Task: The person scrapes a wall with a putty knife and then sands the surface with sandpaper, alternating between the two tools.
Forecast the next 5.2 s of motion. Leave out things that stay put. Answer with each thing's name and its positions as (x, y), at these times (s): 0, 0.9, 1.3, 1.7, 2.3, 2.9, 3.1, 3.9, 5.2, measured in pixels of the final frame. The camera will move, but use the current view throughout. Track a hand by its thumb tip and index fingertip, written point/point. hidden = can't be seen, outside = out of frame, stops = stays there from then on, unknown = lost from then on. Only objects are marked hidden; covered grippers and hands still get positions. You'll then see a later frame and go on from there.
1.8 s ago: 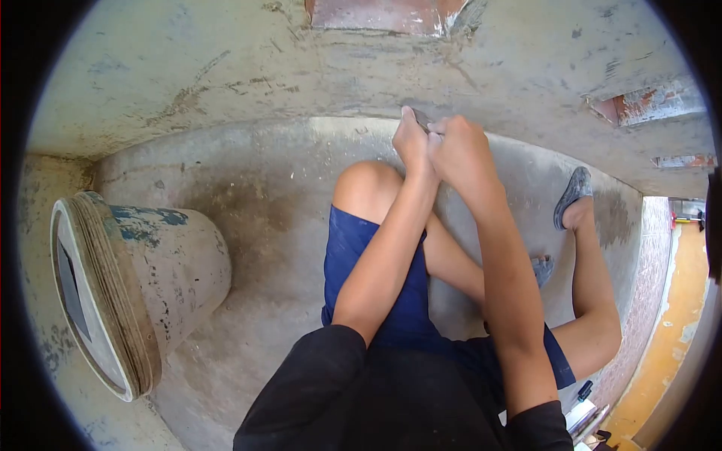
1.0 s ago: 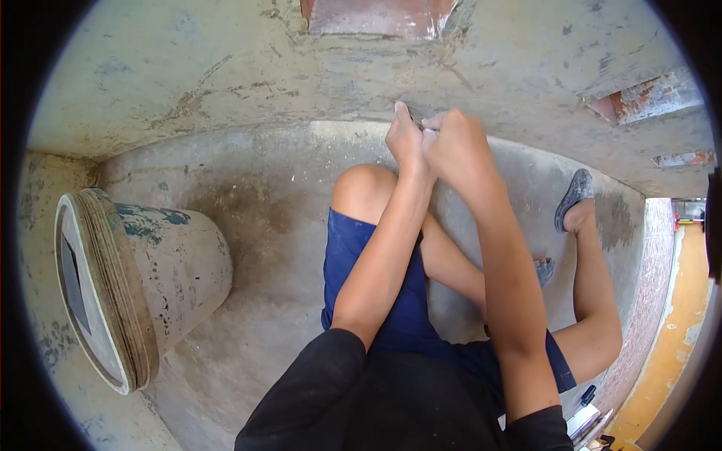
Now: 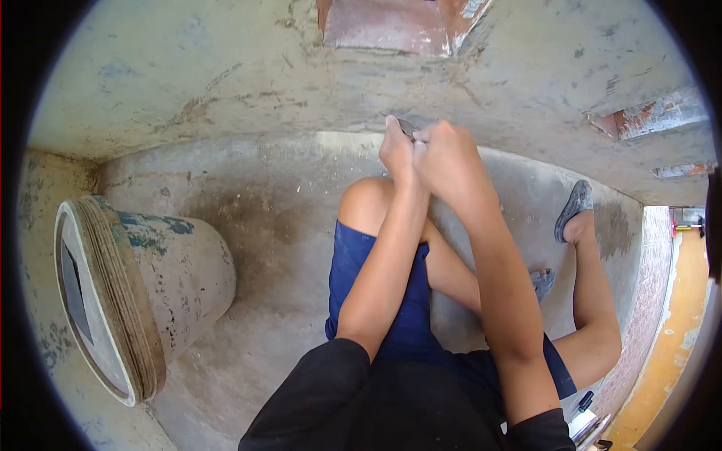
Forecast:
metal putty knife with pale handle: (410, 132) (403, 141) (396, 140) (379, 138) (457, 138) (430, 140) (415, 138) (448, 153) (486, 140)
left hand: (389, 118)/(411, 126) (389, 135)/(406, 132) (396, 136)/(413, 130) (381, 132)/(401, 128) (448, 131)/(461, 133) (414, 137)/(431, 137) (404, 137)/(428, 129) (444, 138)/(443, 141) (484, 123)/(483, 126)
right hand: (426, 146)/(423, 145) (411, 145)/(417, 147) (395, 137)/(407, 144) (380, 143)/(396, 147) (461, 146)/(461, 147) (427, 143)/(435, 148) (418, 139)/(425, 146) (461, 180)/(460, 180) (476, 158)/(464, 167)

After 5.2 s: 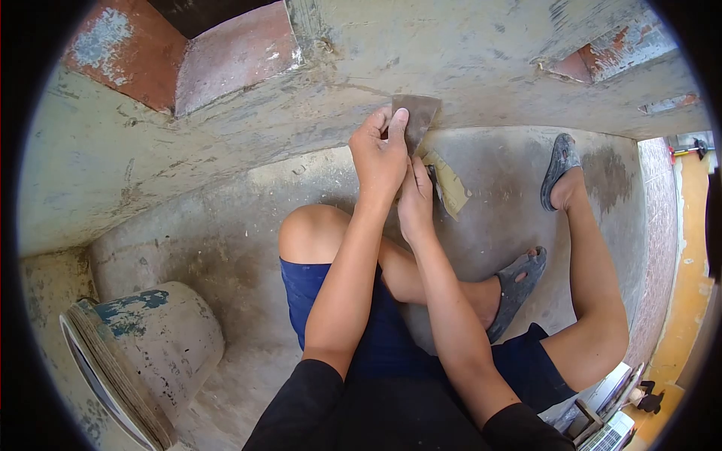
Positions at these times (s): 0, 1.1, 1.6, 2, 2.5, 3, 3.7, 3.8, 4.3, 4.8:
metal putty knife with pale handle: (413, 133) (417, 128) (419, 130) (414, 126) (392, 105) (382, 123) (375, 135) (371, 132) (372, 127) (381, 133)
left hand: (402, 115)/(404, 117) (403, 111)/(403, 123) (405, 111)/(405, 123) (399, 109)/(398, 118) (367, 88)/(371, 105) (348, 101)/(360, 121) (343, 111)/(358, 121) (343, 111)/(360, 121) (340, 106)/(364, 117) (342, 114)/(378, 122)
right hand: (407, 157)/(397, 171) (409, 157)/(397, 167) (413, 156)/(402, 167) (408, 151)/(399, 164) (393, 137)/(388, 152) (394, 156)/(395, 156) (414, 171)/(411, 150) (413, 167)/(410, 146) (413, 152)/(410, 134) (417, 151)/(412, 134)

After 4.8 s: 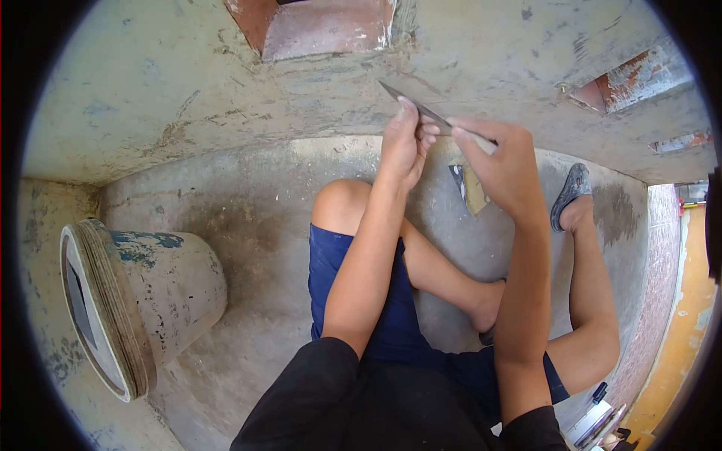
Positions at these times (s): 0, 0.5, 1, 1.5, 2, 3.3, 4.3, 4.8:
metal putty knife with pale handle: (434, 117) (431, 118) (425, 124) (431, 124) (415, 115) (440, 115) (467, 126) (463, 122)
left hand: (402, 98)/(429, 112) (401, 104)/(427, 116) (408, 110)/(438, 121) (401, 109)/(435, 125) (385, 103)/(415, 116) (413, 100)/(423, 117) (444, 101)/(445, 123) (439, 101)/(441, 121)
right hand: (465, 131)/(461, 120) (460, 133)/(456, 122) (456, 133)/(454, 124) (457, 136)/(454, 127) (442, 128)/(434, 121) (468, 138)/(461, 133) (489, 143)/(483, 141) (484, 142)/(479, 140)

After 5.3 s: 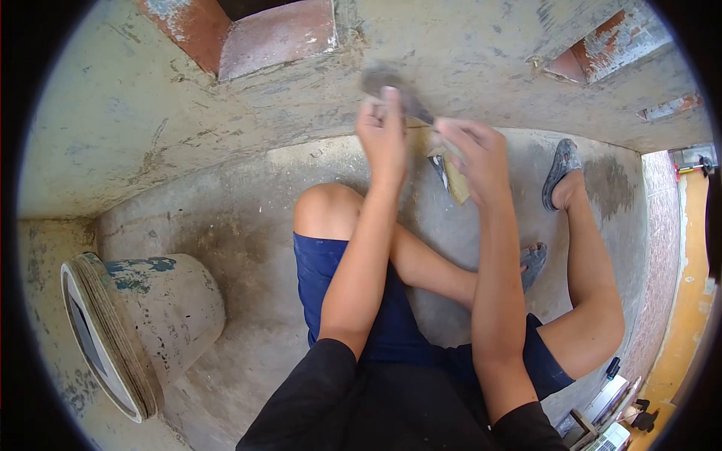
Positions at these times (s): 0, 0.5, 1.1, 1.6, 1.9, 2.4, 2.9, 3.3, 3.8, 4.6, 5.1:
metal putty knife with pale handle: (415, 108) (399, 105) (430, 108) (437, 108) (432, 103) (447, 104) (428, 97) (418, 97) (416, 93) (428, 91) (442, 90)
left hand: (394, 90)/(401, 110) (375, 87)/(385, 108) (394, 84)/(403, 107) (404, 85)/(414, 107) (399, 83)/(409, 103) (413, 80)/(419, 99) (397, 76)/(409, 100) (391, 77)/(407, 100) (382, 71)/(399, 97) (403, 67)/(413, 94) (413, 65)/(419, 92)
right hand: (445, 126)/(440, 123) (433, 120)/(430, 120) (453, 124)/(450, 125) (460, 123)/(456, 125) (460, 118)/(456, 121) (472, 118)/(468, 122) (460, 113)/(456, 113) (456, 113)/(454, 112) (447, 108)/(446, 109) (464, 104)/(461, 110) (479, 104)/(475, 113)

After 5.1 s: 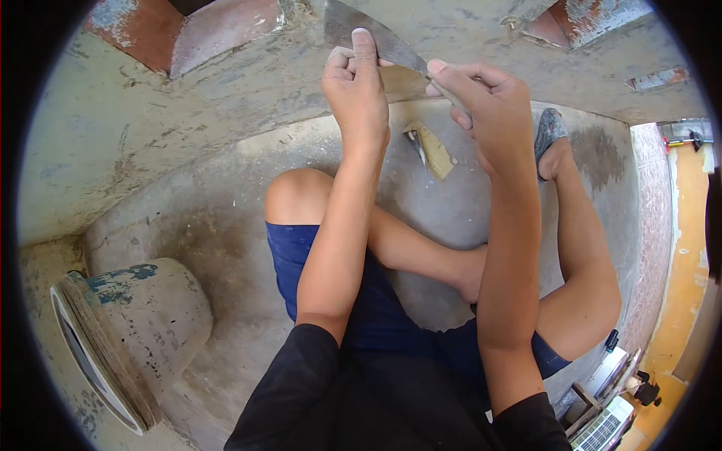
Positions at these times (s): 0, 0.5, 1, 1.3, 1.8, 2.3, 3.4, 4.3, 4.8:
metal putty knife with pale handle: (404, 55) (438, 52) (432, 44) (418, 37) (418, 37) (412, 30) outside outside (380, 70)
left hand: (369, 32)/(379, 61) (389, 26)/(394, 59) (392, 22)/(394, 54) (380, 18)/(395, 55) (367, 14)/(393, 48) (362, 10)/(384, 49) outside/(409, 7) outside/(401, 4) (343, 46)/(356, 69)
right hand: (445, 66)/(444, 77) (466, 65)/(463, 76) (465, 60)/(464, 73) (463, 50)/(464, 65) (460, 48)/(458, 61) (460, 41)/(461, 58) outside outside (412, 98)/(415, 108)

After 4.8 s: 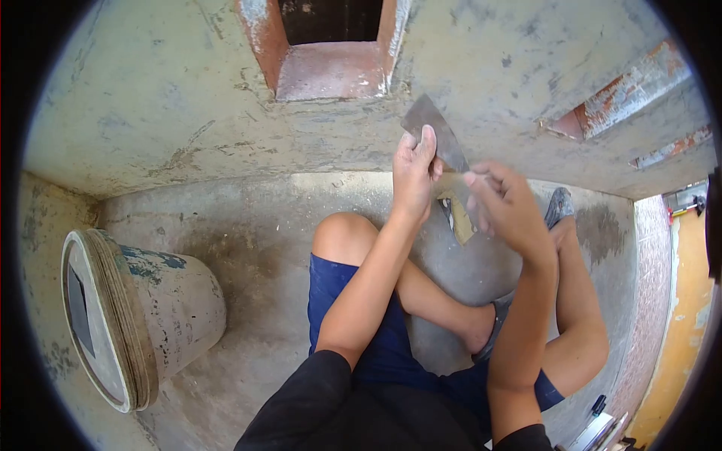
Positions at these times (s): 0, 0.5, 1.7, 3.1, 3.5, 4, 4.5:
metal putty knife with pale handle: (451, 152) (424, 154) (431, 106) (428, 58) (438, 56) outside (466, 189)
left hand: (428, 127)/(432, 146) (414, 119)/(420, 131) (404, 71)/(415, 89) (389, 16)/(402, 49) outside/(410, 32) outside (454, 146)/(443, 173)
right hand: (472, 178)/(470, 185) (423, 165)/(414, 169) (421, 123)/(428, 136) (418, 82)/(413, 92) (422, 61)/(407, 68) outside/(427, 5) (464, 196)/(453, 204)

